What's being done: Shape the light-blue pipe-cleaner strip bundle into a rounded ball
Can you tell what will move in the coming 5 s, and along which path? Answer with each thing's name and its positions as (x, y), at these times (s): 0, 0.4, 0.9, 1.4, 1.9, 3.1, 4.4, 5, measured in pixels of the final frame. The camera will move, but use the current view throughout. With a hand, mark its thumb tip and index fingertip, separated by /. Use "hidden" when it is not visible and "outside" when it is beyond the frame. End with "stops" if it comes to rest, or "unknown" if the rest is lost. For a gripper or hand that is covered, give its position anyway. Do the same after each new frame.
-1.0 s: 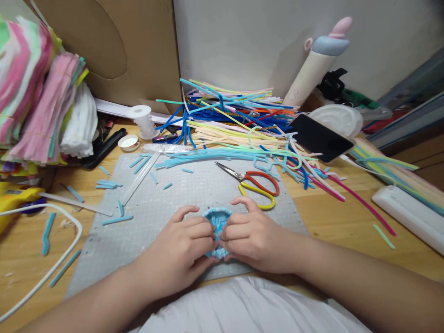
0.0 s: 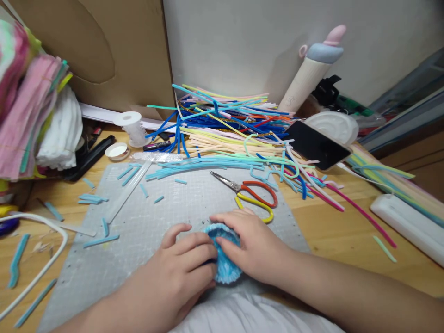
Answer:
light-blue woven pipe-cleaner bowl: (223, 253) (223, 253) (214, 251) (215, 252) (215, 252) (213, 254) (210, 272) (214, 264)
left hand: (215, 277)/(222, 276) (219, 280)/(223, 270) (206, 278)/(214, 264) (211, 280)/(217, 265) (214, 284)/(219, 264) (215, 287)/(221, 261) (193, 291)/(210, 266) (213, 307)/(228, 264)
right hand: (220, 238)/(211, 224) (224, 232)/(220, 235) (219, 232)/(219, 236) (219, 233)/(220, 237) (220, 238)/(229, 241) (227, 248)/(229, 249) (252, 229)/(246, 221) (265, 236)/(258, 239)

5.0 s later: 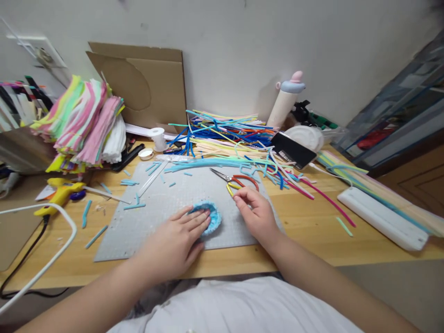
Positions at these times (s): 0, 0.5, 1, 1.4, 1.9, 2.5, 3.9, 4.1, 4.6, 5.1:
scissors with red and yellow handles: (236, 181) (236, 181) (236, 181) (236, 181) (236, 181) (236, 181) (232, 170) (228, 181) (201, 194) (201, 194)
left hand: (203, 243)/(215, 220) (211, 221)/(203, 232) (208, 242)/(216, 224) (195, 238)/(204, 228) (193, 231)/(199, 230) (197, 232)/(202, 230) (206, 230)/(200, 201) (208, 230)/(201, 200) (207, 232)/(203, 206) (208, 232)/(202, 207)
right hand: (237, 198)/(234, 201) (236, 197)/(234, 199) (217, 232)/(207, 225) (206, 245)/(197, 230) (207, 227)/(199, 230) (209, 232)/(199, 223) (231, 183)/(220, 165) (228, 168)/(218, 173) (187, 191)/(196, 200) (190, 191)/(197, 200)

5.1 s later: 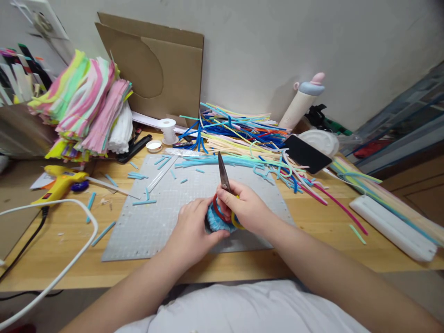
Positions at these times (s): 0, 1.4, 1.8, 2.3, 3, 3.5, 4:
light-blue woven pipe-cleaner bowl: (217, 219) (215, 219) (226, 221) (224, 214) stops
scissors with red and yellow handles: (226, 193) (214, 191) (232, 193) (251, 180) stops
left hand: (226, 233)/(220, 206) (222, 232)/(214, 206) (222, 235)/(223, 224) (218, 228)/(225, 221) (224, 237)/(226, 220) (223, 232)/(225, 222) (217, 226)/(224, 224)
right hand: (216, 190)/(221, 200) (208, 195)/(208, 200) (221, 188)/(224, 193) (251, 184)/(250, 171) (234, 225)/(223, 217) (235, 225)/(223, 222) (234, 231)/(222, 222)

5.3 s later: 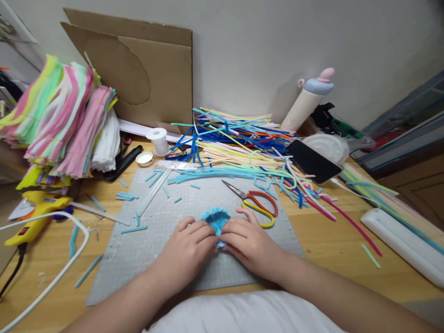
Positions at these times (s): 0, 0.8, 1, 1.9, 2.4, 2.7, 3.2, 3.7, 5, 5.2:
right hand: (223, 245)/(221, 244) (224, 240)/(223, 244) (236, 235)/(228, 241) (226, 238)/(221, 243) (227, 237)/(225, 240) (226, 236)/(222, 240) (224, 242)/(222, 237) stops

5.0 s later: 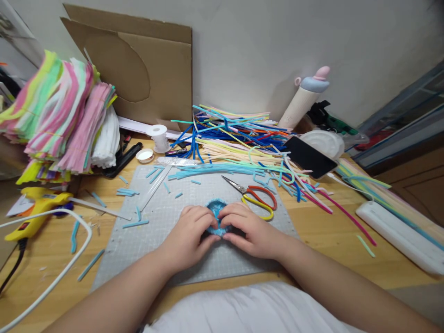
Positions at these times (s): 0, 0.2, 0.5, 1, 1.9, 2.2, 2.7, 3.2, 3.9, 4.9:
left hand: (219, 237)/(218, 232) (219, 237)/(218, 232) (219, 237)/(218, 232) (219, 236)/(218, 231) (219, 233)/(218, 232) (217, 232)/(219, 233) (217, 230)/(222, 231) (216, 231)/(221, 234) (222, 235)/(221, 235) (215, 229)/(219, 230)
right hand: (226, 236)/(223, 234) (225, 236)/(223, 235) (226, 233)/(223, 233) (225, 232)/(223, 233) (224, 235)/(222, 231) (223, 233)/(222, 233) (223, 231)/(222, 232) (223, 231)/(224, 232) (223, 233)/(226, 233) (229, 227)/(225, 230)

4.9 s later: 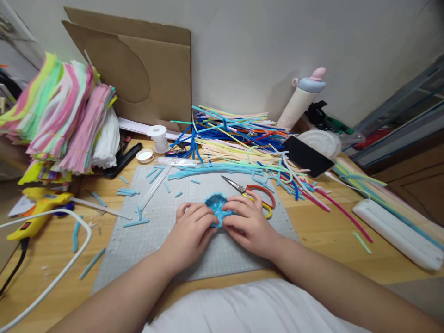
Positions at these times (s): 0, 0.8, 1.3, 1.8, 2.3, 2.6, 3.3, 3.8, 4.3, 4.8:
left hand: (214, 227)/(218, 228) (219, 230)/(218, 228) (215, 230)/(215, 229) (214, 230)/(213, 227) (216, 230)/(218, 230) (217, 234)/(219, 232) (220, 233)/(217, 233) (216, 229)/(214, 216) (218, 229)/(219, 230) (218, 230)/(219, 236)
right hand: (228, 225)/(224, 228) (219, 230)/(219, 229) (220, 231)/(219, 230) (221, 231)/(223, 229) (220, 230)/(218, 230) (222, 231)/(219, 232) (223, 231)/(220, 233) (226, 227)/(223, 228) stops

